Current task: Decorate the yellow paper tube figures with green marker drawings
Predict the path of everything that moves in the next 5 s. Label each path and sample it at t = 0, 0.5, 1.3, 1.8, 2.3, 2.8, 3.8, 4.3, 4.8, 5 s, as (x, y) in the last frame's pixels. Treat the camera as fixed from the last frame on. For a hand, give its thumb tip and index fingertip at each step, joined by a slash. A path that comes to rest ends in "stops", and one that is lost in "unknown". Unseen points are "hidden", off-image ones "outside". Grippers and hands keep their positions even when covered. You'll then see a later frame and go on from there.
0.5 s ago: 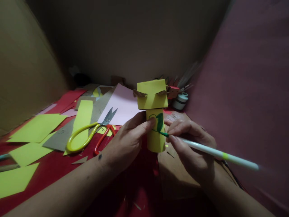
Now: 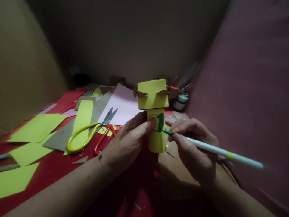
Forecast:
white marker with green tip: (213, 149) (211, 152) (208, 157) (211, 157) (214, 156) (213, 153) (213, 151) (211, 154) (211, 154) (209, 153)
right hand: (171, 134)/(175, 138) (169, 136)/(172, 141) (166, 138)/(170, 142) (168, 138)/(170, 141) (170, 136)/(174, 143) (170, 135)/(174, 141) (171, 135)/(174, 141) (168, 135)/(171, 141) stops

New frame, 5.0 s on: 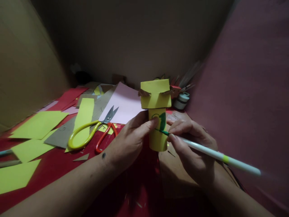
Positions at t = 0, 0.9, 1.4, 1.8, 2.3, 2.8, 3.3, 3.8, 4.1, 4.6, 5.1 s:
yellow paper tube figure with box head: (157, 113) (157, 113) (157, 113) (157, 113) (157, 113) (152, 109) (148, 108) (153, 108) (151, 109) (147, 113) (146, 113)
white marker with green tip: (211, 153) (211, 152) (209, 151) (207, 150) (206, 152) (206, 144) (183, 140) (181, 135) (180, 139) (201, 163) (194, 162)
left hand: (163, 115)/(167, 112) (162, 115)/(166, 112) (162, 116)/(167, 112) (162, 116)/(168, 112) (161, 115)/(166, 113) (158, 109)/(160, 111) (155, 108)/(155, 106) (154, 113)/(152, 111) (155, 112)/(153, 111) (151, 118)/(148, 116) (152, 117)/(149, 117)
right hand: (168, 134)/(172, 139) (168, 134)/(173, 138) (168, 134)/(170, 138) (166, 134)/(169, 138) (166, 134)/(170, 138) (178, 132)/(172, 130) (155, 132)/(166, 120) (156, 132)/(166, 118) (156, 132)/(165, 117) (165, 140)/(168, 137) (162, 137)/(163, 136)

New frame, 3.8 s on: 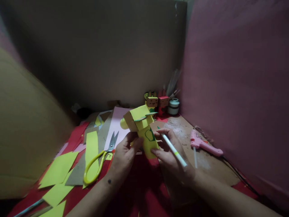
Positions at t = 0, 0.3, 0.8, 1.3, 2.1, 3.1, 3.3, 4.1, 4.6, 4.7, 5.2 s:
yellow paper tube figure with box head: (144, 130) (143, 131) (140, 136) stops
white marker with green tip: (173, 148) (172, 151) (186, 173) (180, 173) (180, 171) (180, 171) (179, 169) (184, 171) stops
left hand: (146, 135)/(145, 131) (146, 135)/(146, 131) (144, 141)/(143, 137) (144, 141)/(143, 138) (143, 142)/(142, 138) (143, 143)/(142, 138) (143, 142)/(142, 138) (144, 142)/(142, 137) stops
right hand: (151, 151)/(157, 135) (152, 151)/(156, 135) (157, 158)/(157, 156) (153, 157)/(154, 155) (154, 156)/(156, 157) (153, 155)/(156, 157) (152, 155)/(155, 156) (156, 157)/(159, 159) (158, 158)/(161, 159) stops

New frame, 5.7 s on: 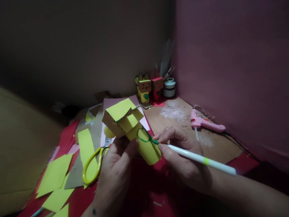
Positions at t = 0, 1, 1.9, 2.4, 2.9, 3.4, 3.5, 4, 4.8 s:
right hand: (159, 146)/(164, 148) (156, 151)/(160, 150) (156, 149)/(160, 150) (158, 145)/(162, 148) (157, 148)/(161, 148) (158, 147)/(162, 148) (158, 145)/(163, 148) (159, 144)/(162, 146) (156, 149)/(160, 150)

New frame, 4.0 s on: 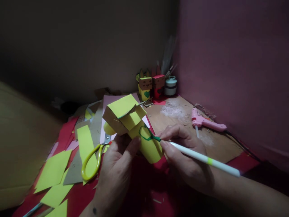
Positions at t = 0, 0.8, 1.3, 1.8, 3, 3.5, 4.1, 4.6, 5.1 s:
right hand: (160, 141)/(163, 143) (157, 147)/(161, 148) (159, 142)/(164, 145) stops

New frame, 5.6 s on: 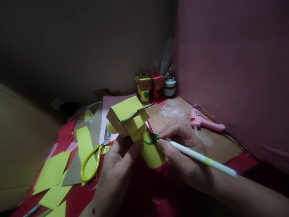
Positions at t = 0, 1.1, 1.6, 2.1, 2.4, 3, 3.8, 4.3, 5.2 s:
right hand: (159, 141)/(163, 143) (159, 142)/(162, 143) (158, 143)/(161, 143) (158, 143)/(161, 142) (160, 145)/(162, 144) (159, 144)/(162, 142) (159, 144)/(162, 143) (160, 147)/(164, 149) (161, 147)/(164, 150)

